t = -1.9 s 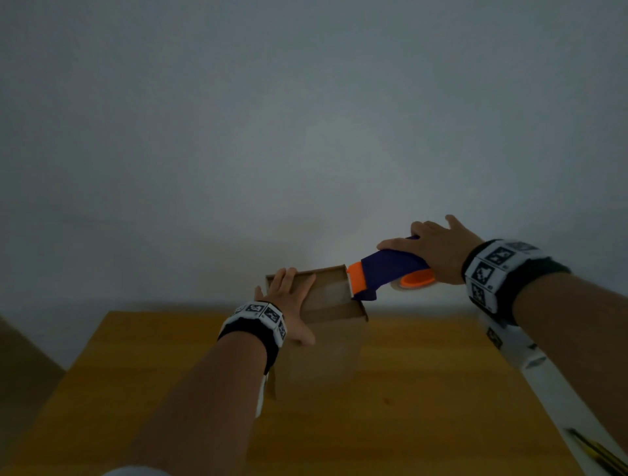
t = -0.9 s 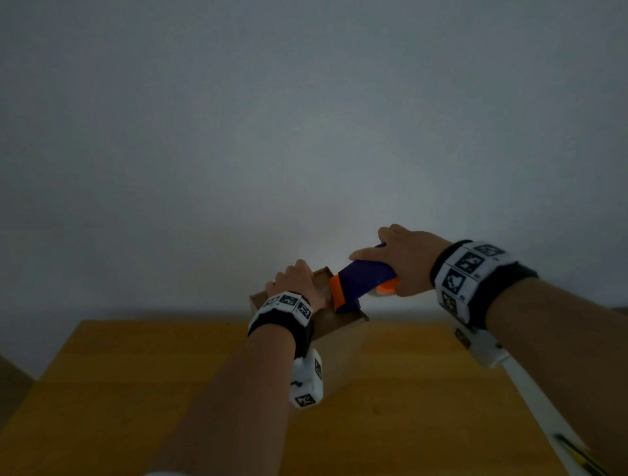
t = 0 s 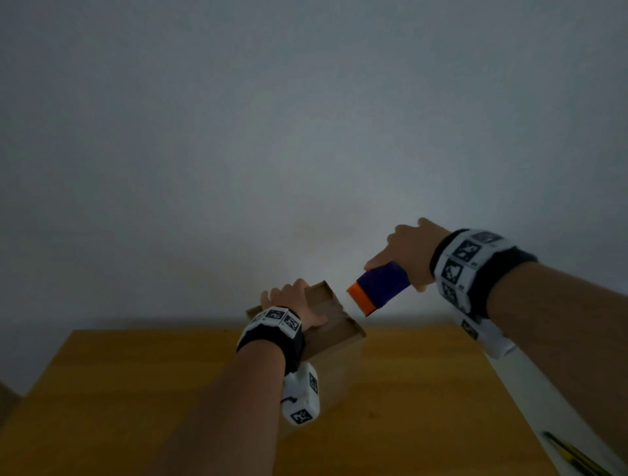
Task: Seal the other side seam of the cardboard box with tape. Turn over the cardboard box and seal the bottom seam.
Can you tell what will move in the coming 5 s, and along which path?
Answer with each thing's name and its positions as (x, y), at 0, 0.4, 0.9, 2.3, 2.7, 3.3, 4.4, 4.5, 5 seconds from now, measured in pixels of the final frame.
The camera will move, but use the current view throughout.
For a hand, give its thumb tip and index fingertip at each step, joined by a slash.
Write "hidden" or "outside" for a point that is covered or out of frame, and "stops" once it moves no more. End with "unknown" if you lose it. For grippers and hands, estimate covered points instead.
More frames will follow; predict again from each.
brown cardboard box: (320, 351) (322, 352) (320, 354) (285, 384) (278, 391) (254, 388) (255, 394) (267, 402) (276, 414)
purple and orange tape dispenser: (385, 285) (357, 298) (360, 301) (328, 338) (327, 338) (317, 335) (292, 319) (306, 320) (307, 300)
left hand: (329, 318)/(306, 290) (332, 314)/(305, 289) (341, 320)/(320, 284) (308, 331)/(271, 322) (277, 319)/(269, 306) (241, 359)/(203, 349) (220, 337)/(223, 314) (239, 345)/(245, 317) (250, 294)/(256, 299)
right hand: (406, 278)/(363, 267) (366, 293)/(355, 281) (368, 318)/(360, 313) (316, 367)/(319, 340) (314, 363)/(322, 337) (307, 354)/(308, 333) (293, 351)/(305, 322) (303, 345)/(318, 325) (307, 312)/(321, 295)

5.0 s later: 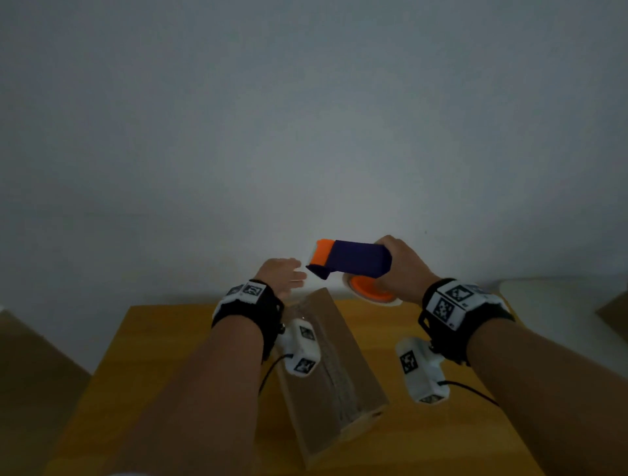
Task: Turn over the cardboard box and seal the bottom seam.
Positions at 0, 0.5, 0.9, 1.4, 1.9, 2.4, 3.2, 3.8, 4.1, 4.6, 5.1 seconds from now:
brown cardboard box: (332, 378) (332, 378) (332, 378) (332, 378) (332, 378) (332, 378) (332, 378) (326, 366) stops
purple and orange tape dispenser: (357, 265) (344, 259) (333, 264) (330, 268) (347, 266) (344, 270) (343, 271) (350, 268) (354, 268) (366, 267) (348, 272)
left hand: (298, 264)/(301, 269) (293, 242)/(305, 257) (293, 278)/(298, 274) (270, 280)/(271, 291) (269, 298)/(257, 311) (268, 302)/(259, 310) (310, 292)/(307, 292) (308, 293)/(308, 291) (308, 294)/(308, 291) (308, 295)/(308, 293) (313, 295)/(310, 293)
right hand: (358, 276)/(370, 259) (363, 272)/(355, 249) (353, 278)/(341, 253) (360, 271)/(353, 254) (355, 272)/(357, 251) (355, 276)/(354, 256) (355, 271)/(351, 254) (361, 270)/(357, 253) (365, 271)/(361, 254) (374, 272)/(372, 255) (361, 258)/(357, 256)

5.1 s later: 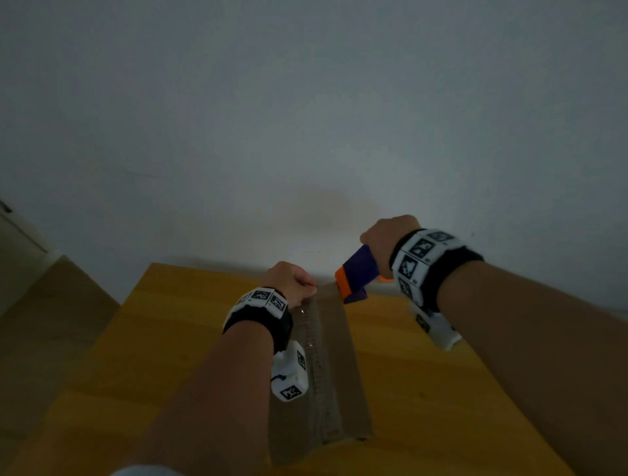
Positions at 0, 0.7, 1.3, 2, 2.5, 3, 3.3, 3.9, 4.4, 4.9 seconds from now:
brown cardboard box: (320, 371) (323, 371) (327, 374) (315, 369) (319, 367) (290, 368) (289, 394) (287, 400) stops
purple and orange tape dispenser: (363, 271) (353, 278) (353, 292) (367, 290) (371, 272) (383, 266) (376, 261) (365, 270) (374, 255) (370, 282)
left hand: (319, 289)/(317, 286) (321, 295)/(319, 281) (321, 297)/(318, 284) (286, 294)/(270, 303) (309, 304)/(308, 267) (283, 339)/(266, 337) (282, 354)/(253, 362) (307, 241)/(319, 257) (322, 240)/(321, 243) (308, 275)/(308, 276)
right hand: (381, 257)/(378, 253) (363, 248)/(368, 253) (351, 275)/(359, 276) (379, 295)/(377, 270) (382, 280)/(383, 254) (387, 286)/(399, 258) (394, 284)/(394, 257) (379, 303)/(391, 271) (392, 288)/(401, 258) (377, 305)/(374, 255)

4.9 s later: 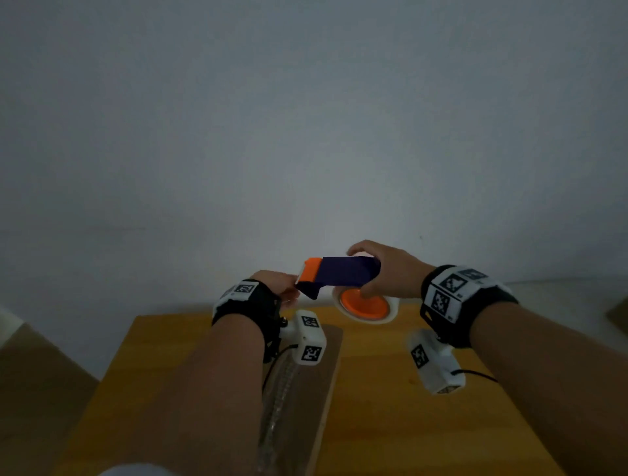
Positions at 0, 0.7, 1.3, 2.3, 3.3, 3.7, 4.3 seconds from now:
brown cardboard box: (296, 400) (296, 400) (296, 400) (297, 408) (311, 409) (310, 409) (313, 405)
purple and orange tape dispenser: (348, 280) (375, 319) (366, 317) (362, 317) (390, 329) (375, 330) (385, 338)
left hand: (296, 289)/(297, 288) (287, 310)/(282, 310) (283, 309)/(281, 313) (315, 323)/(321, 321) (325, 327)/(330, 326) (324, 327)/(328, 327) (347, 334)/(348, 339)
right hand: (357, 295)/(347, 259) (384, 334)/(364, 307) (373, 330)/(359, 310) (373, 331)/(359, 311) (402, 340)/(385, 323) (380, 320)/(380, 305) (389, 354)/(384, 336)

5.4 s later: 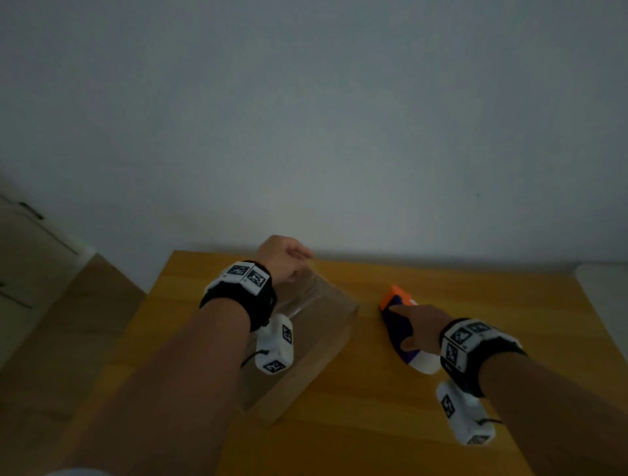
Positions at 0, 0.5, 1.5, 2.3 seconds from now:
brown cardboard box: (299, 339) (281, 339) (297, 322) (316, 282)
purple and orange tape dispenser: (404, 329) (394, 340) stops
left hand: (304, 262)/(310, 260) (230, 292)/(216, 301) (266, 298)/(236, 292) (268, 265)/(259, 238)
right hand: (403, 344)/(390, 304) (365, 292)/(372, 307) (358, 295)/(374, 308) (380, 277)/(392, 291)

